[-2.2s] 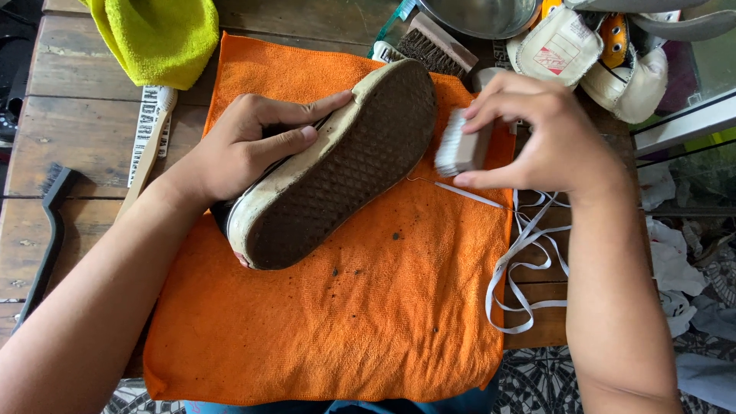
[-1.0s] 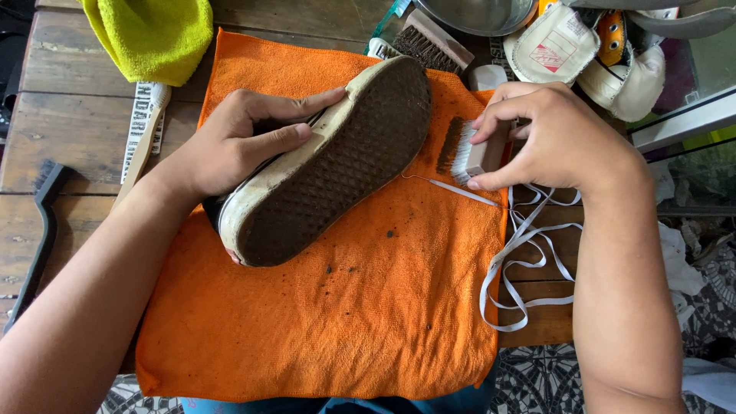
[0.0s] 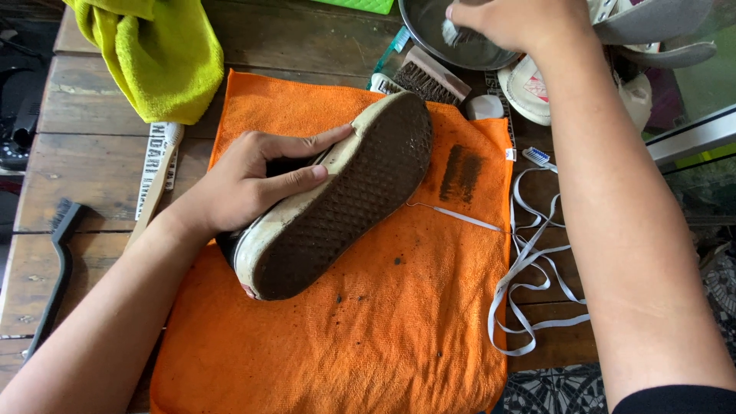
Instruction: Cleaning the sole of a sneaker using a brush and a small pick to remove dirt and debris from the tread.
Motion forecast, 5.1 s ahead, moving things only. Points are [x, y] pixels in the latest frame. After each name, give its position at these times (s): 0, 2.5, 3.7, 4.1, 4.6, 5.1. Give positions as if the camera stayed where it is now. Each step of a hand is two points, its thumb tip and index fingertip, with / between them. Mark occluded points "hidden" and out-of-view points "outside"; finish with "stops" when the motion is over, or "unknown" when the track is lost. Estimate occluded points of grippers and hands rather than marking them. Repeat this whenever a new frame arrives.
wooden block brush with white bristles: [459, 25] hidden [400, 126] [375, 142] [380, 146] [366, 197]

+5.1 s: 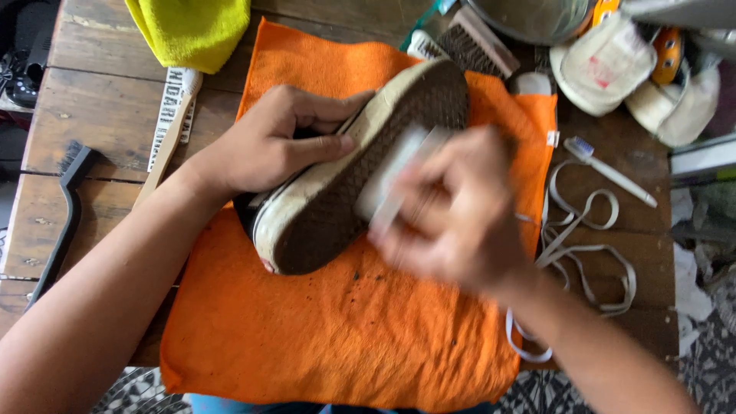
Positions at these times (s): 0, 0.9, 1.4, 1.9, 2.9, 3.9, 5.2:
black sneaker with brown sole: [354, 170] [359, 170] [360, 168] [359, 172] [355, 168] [366, 168] [368, 154]
wooden block brush with white bristles: [398, 175] [438, 158] [468, 129] [437, 136] [375, 184] [340, 262] [335, 235]
left hand: [357, 144]/[382, 97] [360, 148]/[383, 103] [361, 147]/[386, 106] [361, 149]/[384, 116] [362, 147]/[384, 103] [362, 147]/[383, 101] [363, 142]/[388, 99]
right hand: [389, 196]/[423, 167] [428, 171]/[451, 157] [430, 168]/[457, 141] [411, 176]/[434, 154] [343, 248]/[365, 194] [321, 319]/[354, 261] [314, 295]/[341, 241]

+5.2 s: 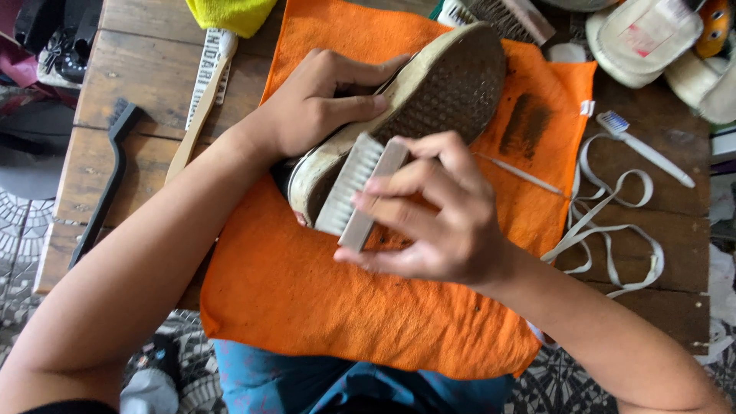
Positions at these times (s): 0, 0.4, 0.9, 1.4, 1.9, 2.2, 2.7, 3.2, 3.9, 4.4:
black sneaker with brown sole: [394, 122] [399, 110] [399, 114] [392, 136] stops
wooden block brush with white bristles: [361, 191] [386, 156] [373, 174] [467, 204] [472, 253] [461, 265] [491, 243] [577, 139] [535, 88] [550, 117]
right hand: [339, 248]/[367, 196] [346, 233]/[383, 177] [342, 245]/[374, 187] [455, 268]/[478, 201] [438, 308]/[477, 259] [435, 312]/[464, 273] [499, 276]/[502, 235] [656, 99]/[578, 111] [519, 111]/[546, 73] [548, 146]/[574, 118]

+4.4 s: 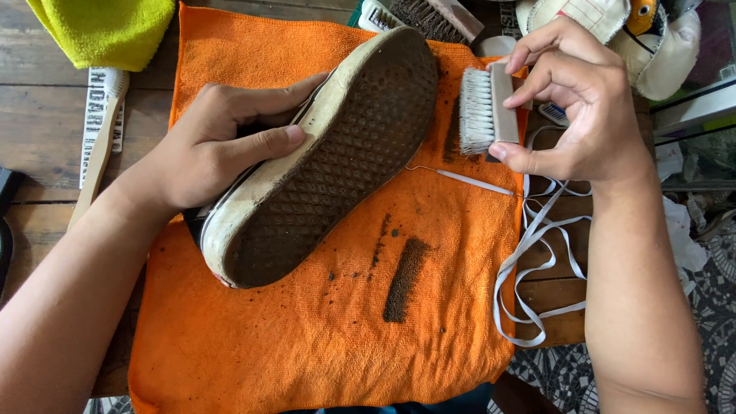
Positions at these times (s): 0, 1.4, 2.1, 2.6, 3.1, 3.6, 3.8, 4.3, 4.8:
thin metal hooked pick: [468, 181] [434, 208] [349, 222] [348, 223] [339, 225] [333, 230] stops
right hand: [490, 143]/[513, 110] [426, 216]/[425, 208] [360, 219]/[347, 216] [362, 214]/[347, 214] [360, 212]/[335, 216] [368, 220]/[333, 221] [354, 212]/[335, 224] [359, 204]/[330, 221] [364, 209]/[332, 223]

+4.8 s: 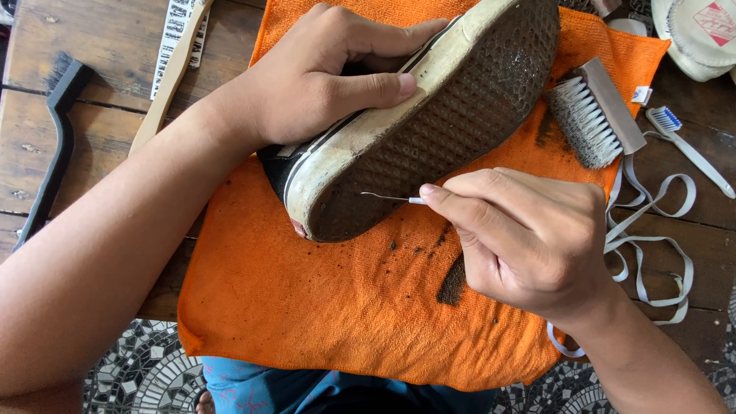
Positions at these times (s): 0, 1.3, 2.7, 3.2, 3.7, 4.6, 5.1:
thin metal hooked pick: [429, 201] [425, 196] [429, 198] [411, 208] [406, 203] [416, 200] [414, 196]
left hand: [421, 86]/[457, 27] [419, 84]/[458, 30] [421, 86]/[460, 29] [421, 85]/[460, 30] [421, 88]/[468, 38] [420, 88]/[457, 28] [420, 87]/[453, 27]
right hand: [465, 181]/[426, 190] [482, 195]/[424, 189] [463, 177]/[426, 192] [446, 191]/[411, 192] [458, 196]/[406, 194] [460, 186]/[413, 190] [455, 184]/[413, 183]

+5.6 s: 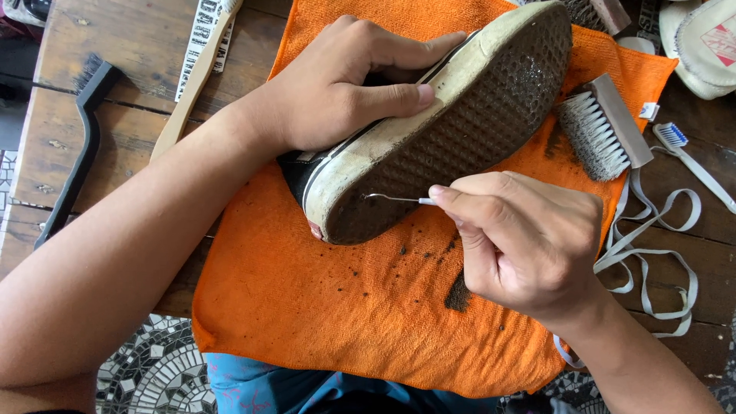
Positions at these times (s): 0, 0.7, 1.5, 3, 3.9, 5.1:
thin metal hooked pick: [437, 202] [424, 204] [429, 202] [427, 207] [410, 204] [407, 204]
right hand: [468, 189]/[435, 193] [445, 196]/[423, 199] [447, 196]/[426, 194] [446, 212]/[396, 192] [435, 189]/[392, 194] [448, 197]/[394, 194]

